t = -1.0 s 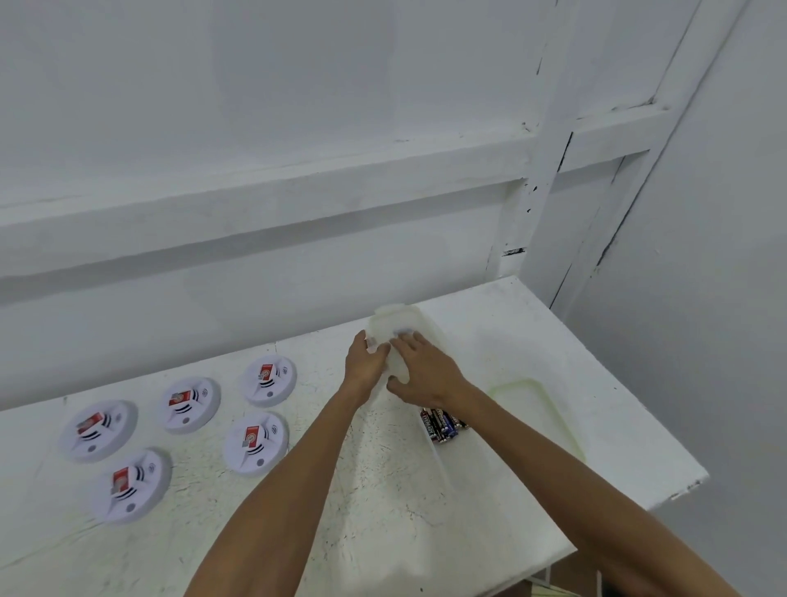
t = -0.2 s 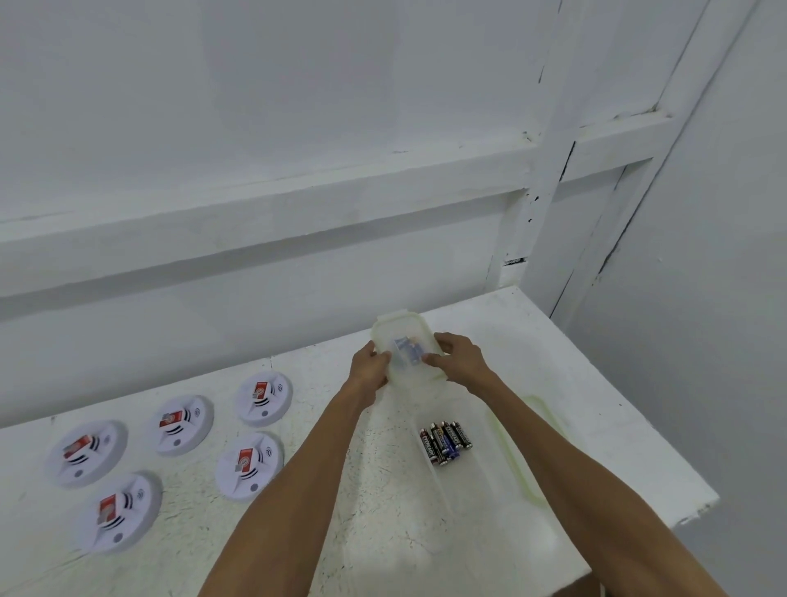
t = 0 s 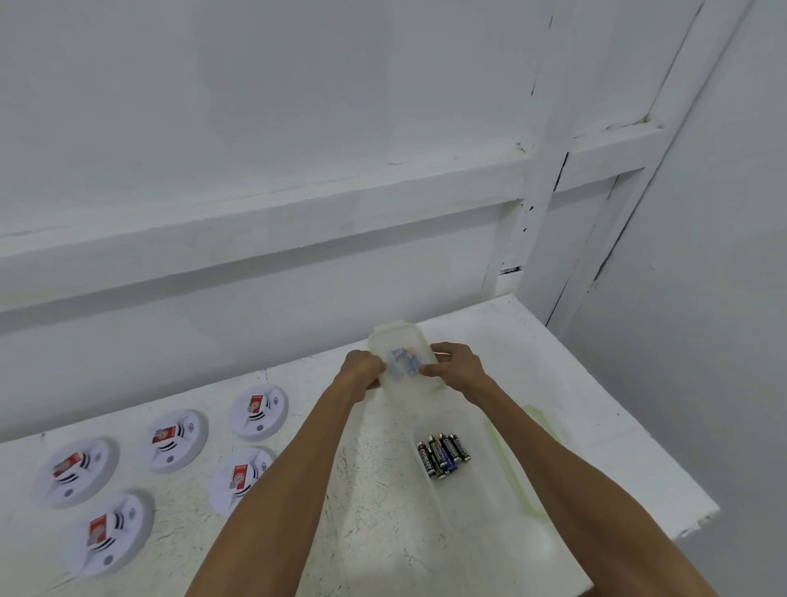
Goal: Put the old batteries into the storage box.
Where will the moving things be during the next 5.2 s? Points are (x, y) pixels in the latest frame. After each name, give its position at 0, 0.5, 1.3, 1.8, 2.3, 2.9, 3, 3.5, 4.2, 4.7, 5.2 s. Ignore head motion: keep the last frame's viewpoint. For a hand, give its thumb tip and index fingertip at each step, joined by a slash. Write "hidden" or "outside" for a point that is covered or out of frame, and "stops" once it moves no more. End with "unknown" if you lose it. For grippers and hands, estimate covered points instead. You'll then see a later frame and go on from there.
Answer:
clear plastic lid with green rim: (526, 465) (526, 465) (526, 465) (534, 477) (536, 471) (473, 498) (473, 495) (457, 497) (453, 492) (452, 491) (452, 500)
left hand: (383, 372)/(382, 366) (378, 361)/(363, 314) (384, 363)/(380, 335) (427, 444)/(408, 447) (437, 465)/(429, 465) (424, 428)/(438, 464) (431, 449)/(436, 467) (422, 460)/(414, 450) (428, 464)/(412, 473) (428, 474)/(414, 427) (430, 483)/(422, 422)
right hand: (420, 372)/(430, 352) (414, 404)/(416, 345) (425, 402)/(420, 340) (505, 416)/(534, 399) (541, 426)/(557, 418) (421, 462)/(441, 437) (421, 461)/(441, 431) (467, 458)/(503, 447) (467, 457)/(495, 459) (463, 472)/(482, 450) (487, 550)/(466, 426)

